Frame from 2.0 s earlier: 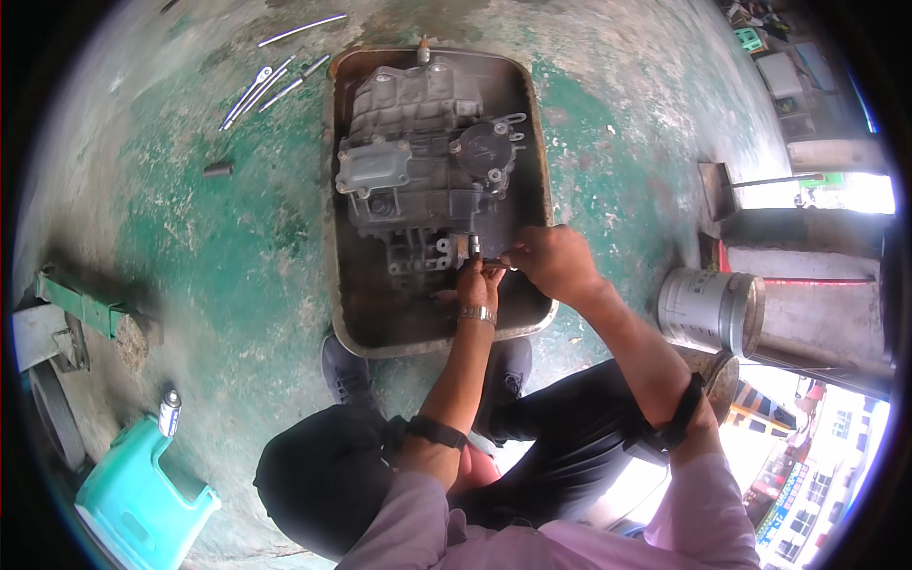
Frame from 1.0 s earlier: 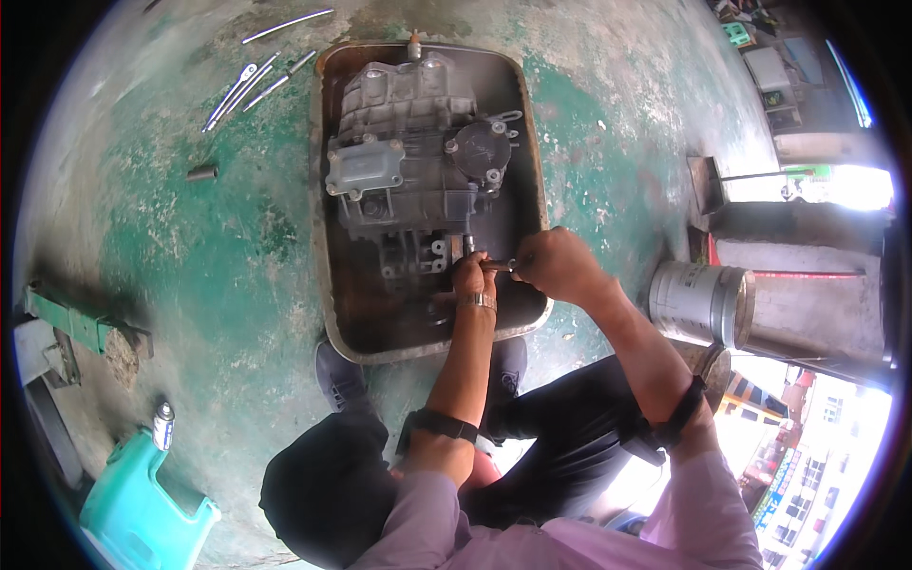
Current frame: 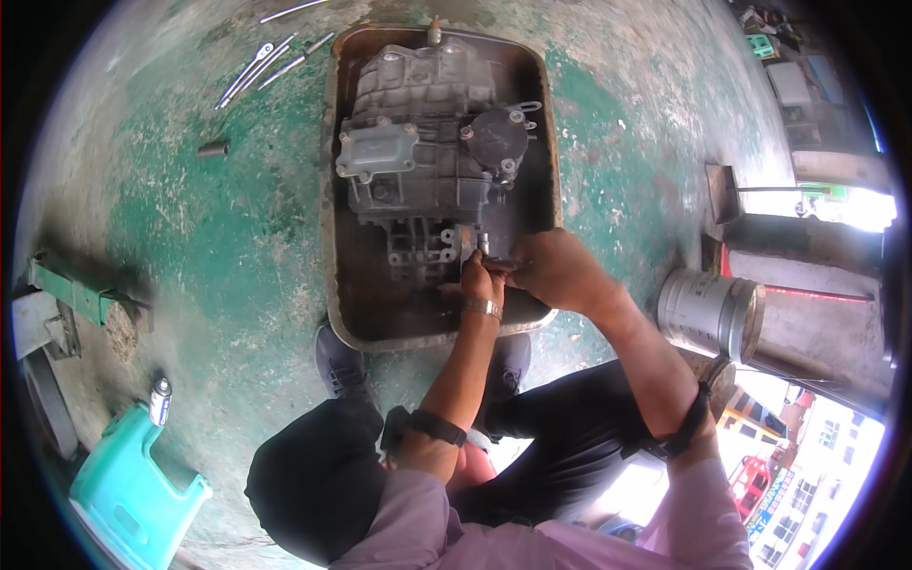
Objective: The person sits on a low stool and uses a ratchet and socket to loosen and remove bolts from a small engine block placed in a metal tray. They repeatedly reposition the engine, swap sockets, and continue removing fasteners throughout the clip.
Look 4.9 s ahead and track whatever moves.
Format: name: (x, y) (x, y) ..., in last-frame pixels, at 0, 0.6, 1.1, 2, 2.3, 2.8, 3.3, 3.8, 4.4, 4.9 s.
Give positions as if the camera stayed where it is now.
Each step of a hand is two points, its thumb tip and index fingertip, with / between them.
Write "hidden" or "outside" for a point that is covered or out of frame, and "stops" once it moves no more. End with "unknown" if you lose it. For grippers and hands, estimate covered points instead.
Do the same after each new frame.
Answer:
large steel ratchet wrench with socket: (507, 265) (603, 241) (674, 367) (604, 376) (614, 377) (626, 372) (597, 306) (558, 310) (540, 265) (537, 258)
left hand: (473, 246)/(490, 247) (552, 215)/(547, 201) (675, 400)/(720, 332) (561, 380)/(570, 335) (574, 372)/(590, 342) (588, 357)/(606, 334) (571, 293)/(510, 249) (509, 271)/(505, 266) (491, 252)/(484, 235) (494, 247)/(493, 238)
right hand: (514, 270)/(523, 265) (638, 282)/(639, 274) (666, 385)/(658, 365) (631, 398)/(637, 366) (635, 398)/(640, 368) (644, 397)/(648, 367) (632, 346)/(642, 329) (604, 331)/(602, 322) (582, 274)/(579, 273) (577, 262)/(572, 262)

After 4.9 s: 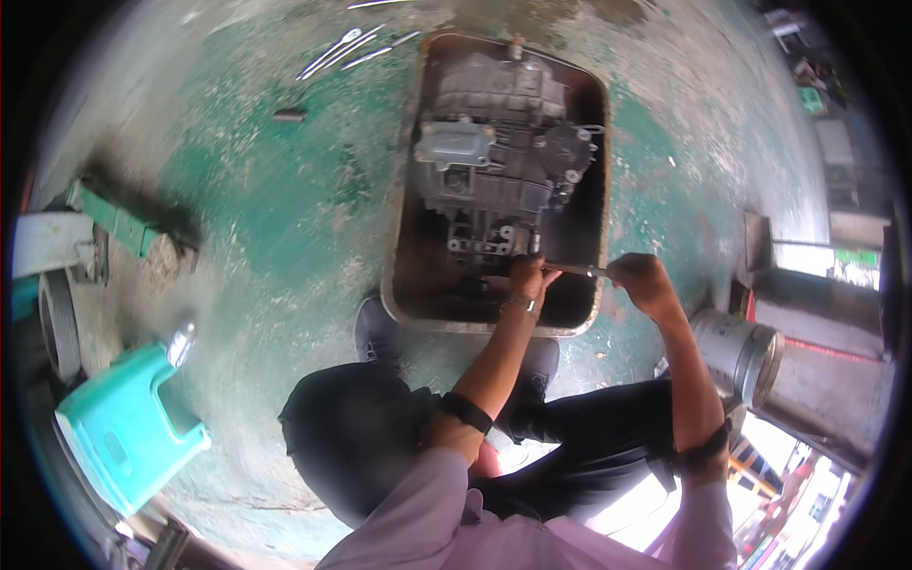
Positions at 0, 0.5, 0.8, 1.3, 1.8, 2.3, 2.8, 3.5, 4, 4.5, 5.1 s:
large steel ratchet wrench with socket: (581, 269) (586, 266) (581, 265) (580, 267) (582, 264) (586, 268) (587, 270) (585, 272) (585, 274) (595, 283) (589, 281)
left hand: (542, 254)/(542, 247) (545, 254)/(547, 249) (543, 253)/(543, 250) (541, 254)/(542, 252) (540, 254)/(543, 251) (538, 256)/(541, 251) (537, 255)/(537, 250) (531, 252)/(533, 248) (521, 249)/(542, 249) (536, 255)/(537, 259) (533, 257)/(539, 263)
right hand: (618, 275)/(614, 275) (618, 267)/(612, 269) (618, 267)/(603, 266) (612, 274)/(607, 273) (615, 267)/(609, 267) (624, 268)/(623, 275) (624, 270)/(624, 277) (615, 273)/(613, 280) (602, 278)/(618, 294) stops

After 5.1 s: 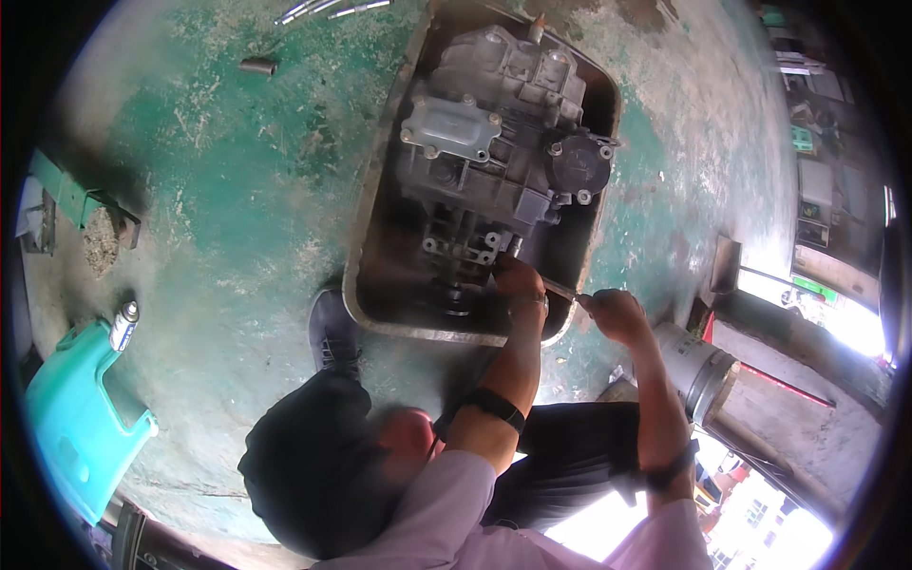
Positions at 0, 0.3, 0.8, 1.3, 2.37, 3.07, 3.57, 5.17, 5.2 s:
large steel ratchet wrench with socket: (564, 291) (556, 281) (548, 282) (548, 284) (554, 284) stops
left hand: (507, 255)/(510, 260) (513, 274)/(506, 282) (522, 203)/(505, 166) (525, 203)/(508, 166) (523, 200)/(511, 164) (546, 187)/(513, 160) (530, 177)/(509, 159) (521, 172)/(506, 163) (521, 172)/(507, 163)
right hand: (587, 306)/(590, 310) (574, 292)/(588, 305) (567, 290)/(574, 310) (575, 299)/(578, 304) (585, 297)/(586, 307) (642, 275)/(624, 291) (625, 272)/(618, 291) (614, 276)/(609, 284) (613, 275)/(608, 285)

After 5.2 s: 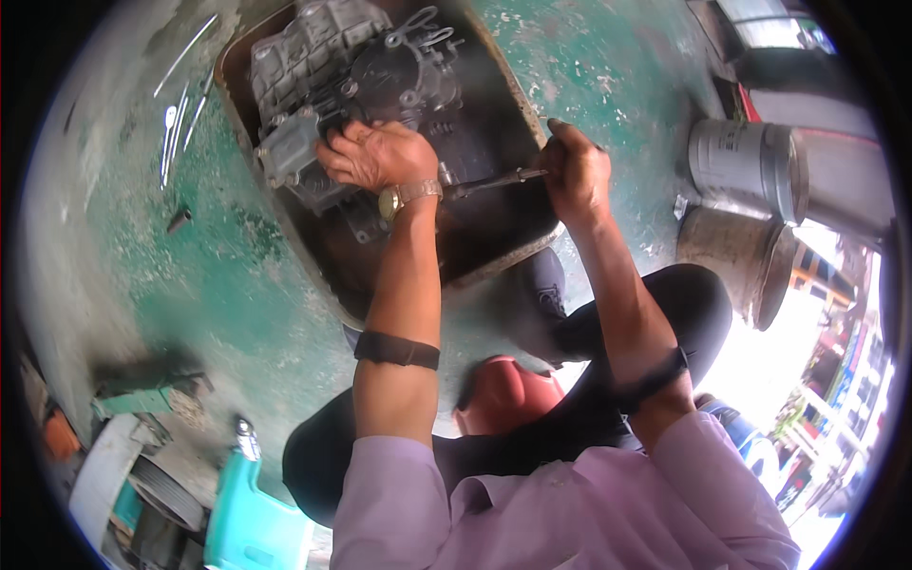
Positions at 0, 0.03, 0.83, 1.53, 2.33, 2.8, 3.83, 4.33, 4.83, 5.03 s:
large steel ratchet wrench with socket: (506, 178) (506, 179) (511, 162) (513, 106) (517, 110) (506, 88) (519, 103) (519, 117) (519, 104) (520, 97)
grey metal engine block: (356, 107) (355, 105) (351, 97) (343, 87) (341, 97) (340, 93) stops
left hand: (380, 118)/(360, 125) (379, 118)/(359, 124) (383, 112)/(350, 119) (415, 101)/(365, 101) (423, 76)/(369, 76) (426, 76)/(377, 82) (417, 77)/(369, 82) stops
right hand: (557, 126)/(557, 139) (556, 126)/(558, 141) (548, 97)/(544, 112) (531, 25)/(526, 33) (547, 28)/(555, 41) (502, 7)/(498, 2) (563, 22)/(570, 41) (581, 47)/(588, 66) (565, 25)/(572, 42) (561, 23)/(568, 39)

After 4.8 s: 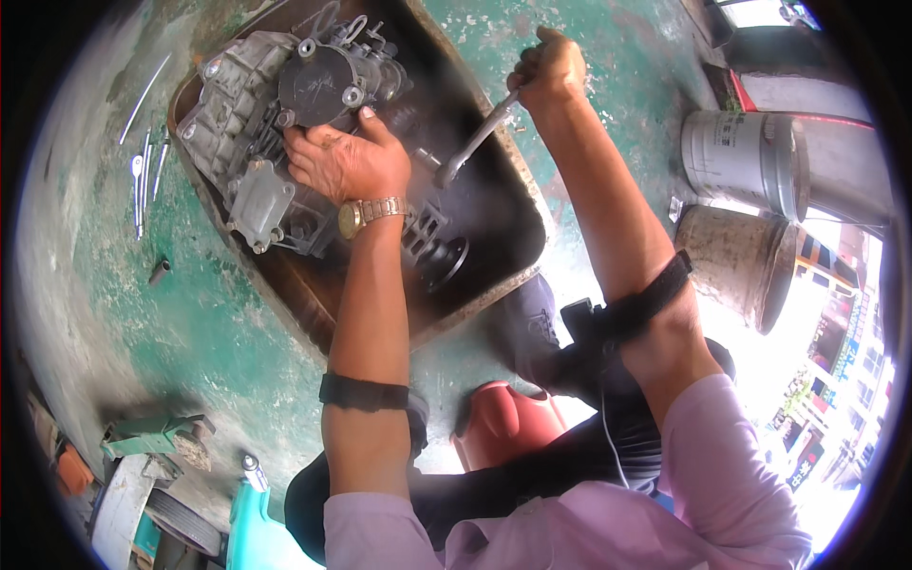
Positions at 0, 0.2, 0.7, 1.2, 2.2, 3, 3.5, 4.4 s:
right hand: (535, 26)/(544, 46) (530, 23)/(539, 43) (548, 41)/(554, 59) (547, 46)/(541, 61) (516, 61)/(524, 71) (529, 64)/(541, 67) (531, 66)/(527, 62) (534, 74)/(532, 72)

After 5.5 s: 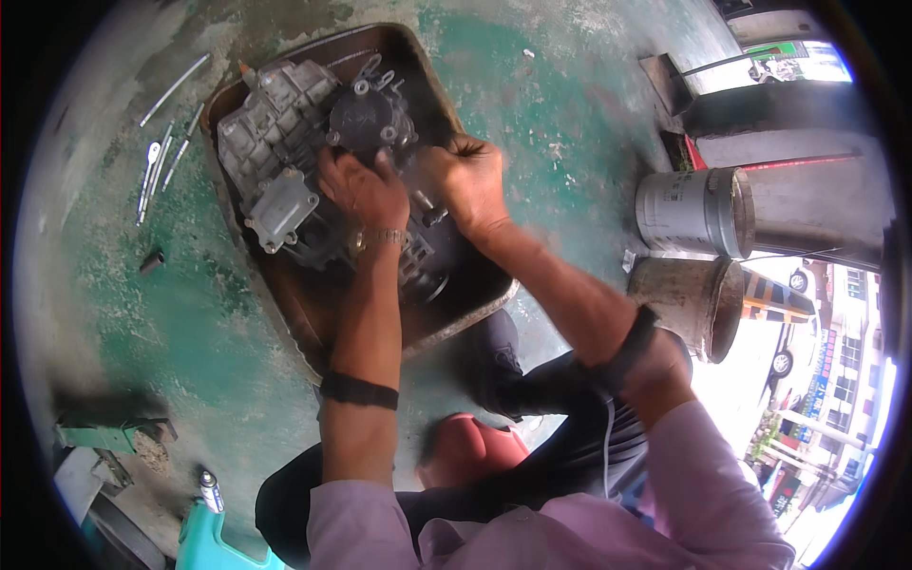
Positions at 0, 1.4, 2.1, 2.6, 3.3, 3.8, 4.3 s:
large steel ratchet wrench with socket: (437, 209) (485, 178) (485, 178) (422, 232) (481, 184) (430, 226) (479, 188)
left hand: (380, 152)/(350, 152) (422, 207)/(431, 195) (424, 211)/(432, 200) (420, 232)/(440, 214) (422, 217)/(431, 206) (414, 232)/(436, 215) (415, 218)/(430, 202)
right hand: (427, 155)/(435, 172) (516, 137)/(510, 141) (522, 139)/(512, 140) (404, 264)/(399, 257) (518, 142)/(508, 145) (425, 248)/(417, 233) (516, 150)/(505, 151)

